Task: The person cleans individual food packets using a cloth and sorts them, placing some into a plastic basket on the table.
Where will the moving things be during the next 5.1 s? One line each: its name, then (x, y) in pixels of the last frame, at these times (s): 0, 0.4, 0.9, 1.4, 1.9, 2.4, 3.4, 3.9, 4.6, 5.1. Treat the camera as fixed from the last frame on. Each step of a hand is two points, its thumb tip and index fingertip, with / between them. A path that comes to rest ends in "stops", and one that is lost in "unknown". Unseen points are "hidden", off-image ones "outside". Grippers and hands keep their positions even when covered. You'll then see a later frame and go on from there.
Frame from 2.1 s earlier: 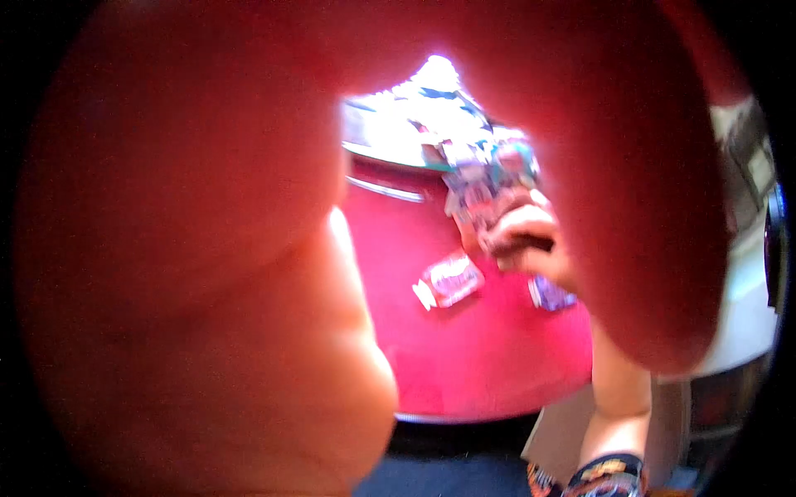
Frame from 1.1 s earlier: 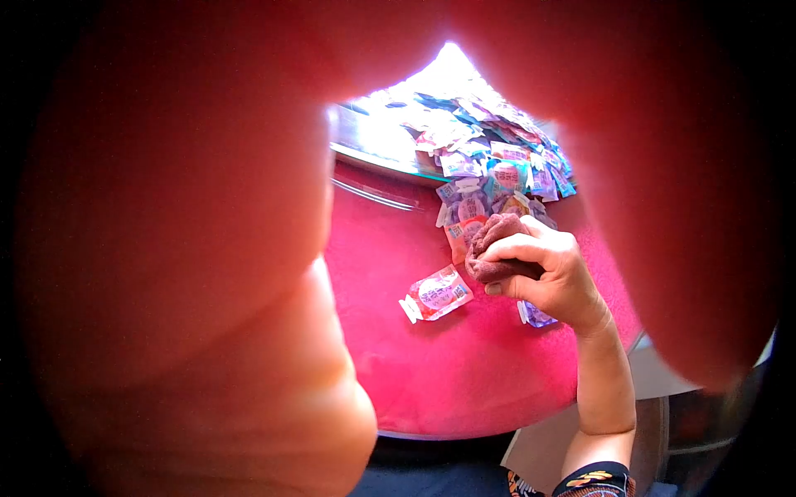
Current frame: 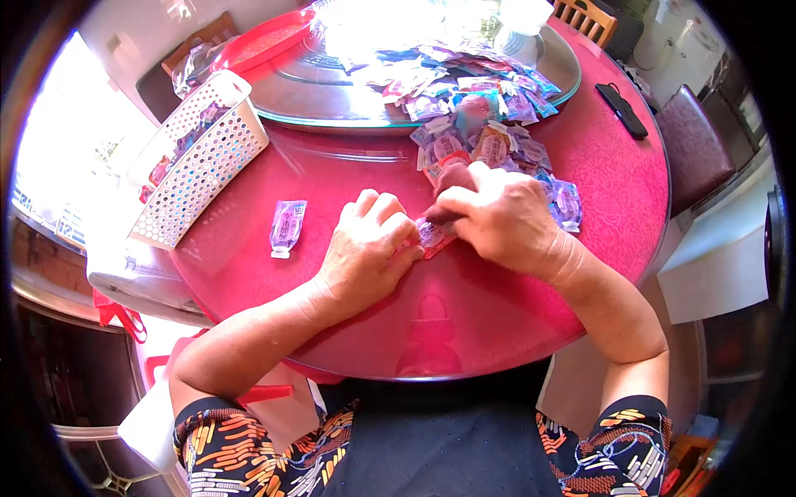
maroon cloth: (453, 190) (438, 210) (428, 238) (447, 204) (426, 275) (449, 221) (451, 200) (447, 203) (438, 229) (464, 254)
red bottle-shaped food packet: (432, 235) (417, 246) (408, 248) (432, 245) (416, 244) (428, 258) (428, 244) (427, 247) (412, 247) (432, 254)
left hand: (413, 251)/(409, 239) (412, 250)/(407, 236) (407, 247)/(404, 232) (404, 244)/(407, 235) (405, 246)/(412, 231) (417, 268)/(421, 243) (407, 257)/(398, 234) (401, 258)/(402, 232) (410, 263)/(411, 235) (408, 263)/(412, 242)
right hand: (451, 222)/(442, 207) (440, 238)/(429, 225) (444, 270)/(430, 256) (456, 229)/(440, 214) (448, 309)/(433, 295) (455, 255)/(447, 234) (451, 229)/(448, 215) (446, 234)/(438, 215) (454, 263)/(438, 244) (479, 285)/(463, 271)

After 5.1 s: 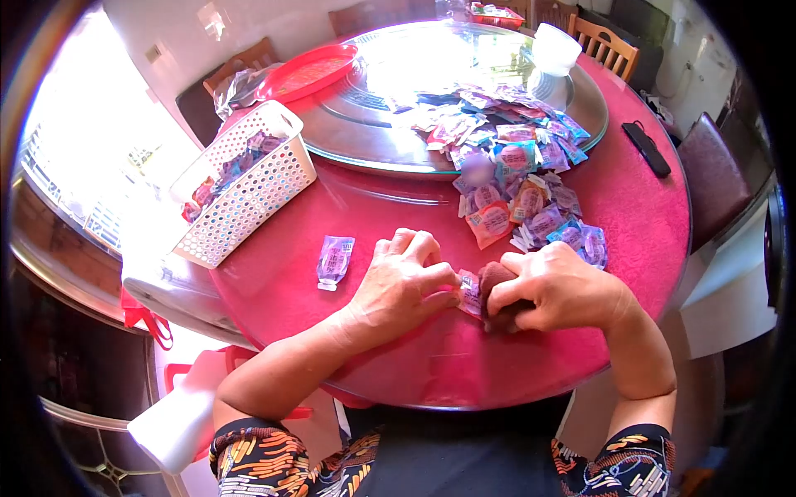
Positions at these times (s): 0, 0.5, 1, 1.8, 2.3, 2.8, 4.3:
maroon cloth: (499, 296) (524, 245) (523, 232) (484, 249) (477, 305) (481, 274) (485, 269)
red bottle-shaped food packet: (469, 294) (490, 296) (462, 273) (464, 290) (459, 296) (454, 304) (468, 297)
left hand: (448, 302)/(453, 283) (457, 310)/(477, 284) (440, 269)/(444, 251) (449, 292)/(458, 274) (452, 294)/(470, 271) (454, 315)/(449, 292) (454, 291)/(458, 277)
right hand: (511, 325)/(498, 311) (536, 278)/(518, 259) (526, 272)/(514, 249) (490, 272)/(486, 259) (491, 342)/(481, 323) (486, 298)/(478, 280) (490, 291)/(485, 270)

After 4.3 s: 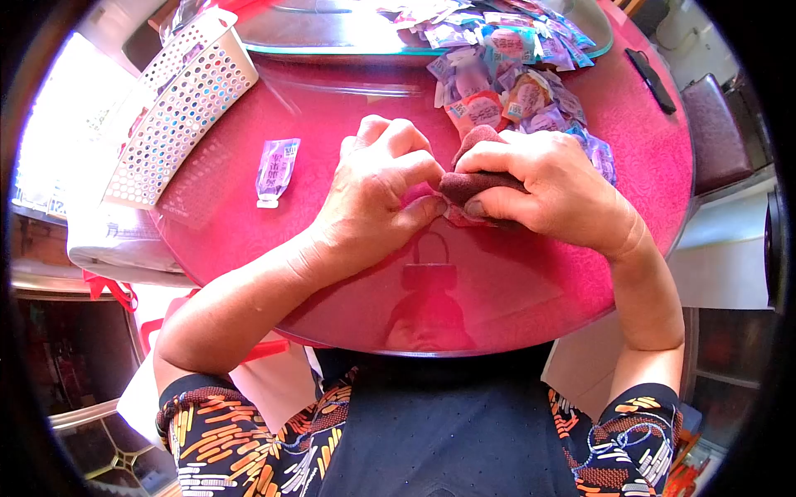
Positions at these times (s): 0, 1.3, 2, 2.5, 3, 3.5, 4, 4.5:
maroon cloth: (474, 171) (520, 135) (546, 98) (562, 83) (476, 188) (486, 175) (509, 180) (526, 185)
red bottle-shaped food packet: (453, 209) (489, 205) (287, 156) (241, 152) stops
red bottle-shaped food packet: (476, 113) (476, 113) (476, 113) (494, 118) (465, 215) (469, 219) (476, 218) (479, 222)
purple bottle-shaped food packet: (276, 170) (276, 170) (231, 146) (202, 163) stops
left hand: (431, 201)/(436, 182) (460, 256)/(502, 206) (292, 200)/(287, 162) (454, 200)/(471, 138) (452, 319)/(465, 250) (443, 317)/(462, 242) (447, 314)/(457, 241) (446, 310)/(454, 244)
right hand: (481, 202)/(474, 173) (533, 176)/(516, 146) (544, 150)/(535, 118) (548, 109)/(543, 79) (492, 213)/(479, 198) (513, 208)/(498, 198) (534, 210)/(523, 201) (551, 211)/(536, 204)

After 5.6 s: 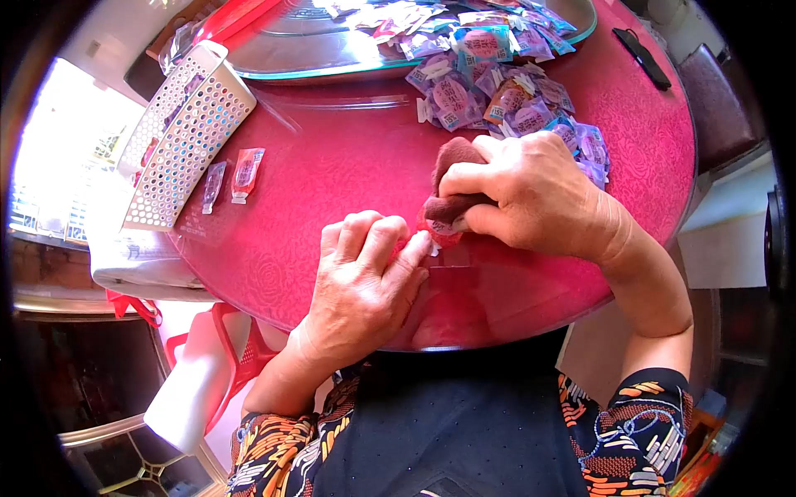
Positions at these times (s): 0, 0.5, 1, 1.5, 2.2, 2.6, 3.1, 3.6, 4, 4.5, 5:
maroon cloth: (453, 181) (449, 171) (426, 190) (428, 167) (427, 202) (451, 173) (432, 177) (458, 141) (469, 145) (483, 134) (482, 141)
red bottle-shaped food packet: (438, 231) (429, 226) (415, 235) (409, 226) (407, 243) (409, 218) (409, 229) (418, 221) (446, 227) (466, 204) (410, 212)
left hand: (413, 275)/(426, 237) (424, 298)/(429, 252) (439, 328)/(431, 253) (441, 328)/(427, 260) (438, 328)/(426, 259) (437, 327)/(426, 258) (436, 328)/(426, 259) (433, 316)/(429, 259) (422, 267)/(424, 254) (417, 239)/(416, 234) (380, 262)/(370, 225)
right hand: (461, 217)/(451, 197) (455, 202)/(441, 181) (435, 222)/(433, 207) (434, 199)/(418, 184) (455, 226)/(435, 222) (478, 202)/(452, 195) (455, 212)/(430, 201) (478, 171)/(460, 149) (486, 178)/(475, 157) (498, 166)/(490, 152) (498, 166)/(488, 153)

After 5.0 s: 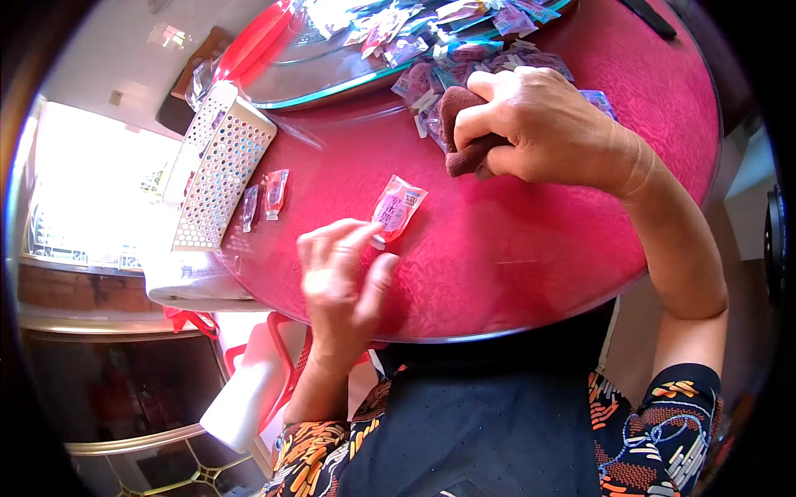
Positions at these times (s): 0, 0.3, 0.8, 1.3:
maroon cloth: (464, 130) (440, 166) (425, 200) (413, 170)
red bottle-shaped food packet: (396, 209) (436, 219) (419, 228) (429, 218)
left hand: (390, 258)/(375, 226) (446, 284)/(428, 233) (447, 291)/(424, 236) (447, 289)/(422, 239)
right hand: (486, 151)/(473, 141) (463, 201)/(452, 194) (456, 217)/(440, 215) (436, 192)/(419, 185)

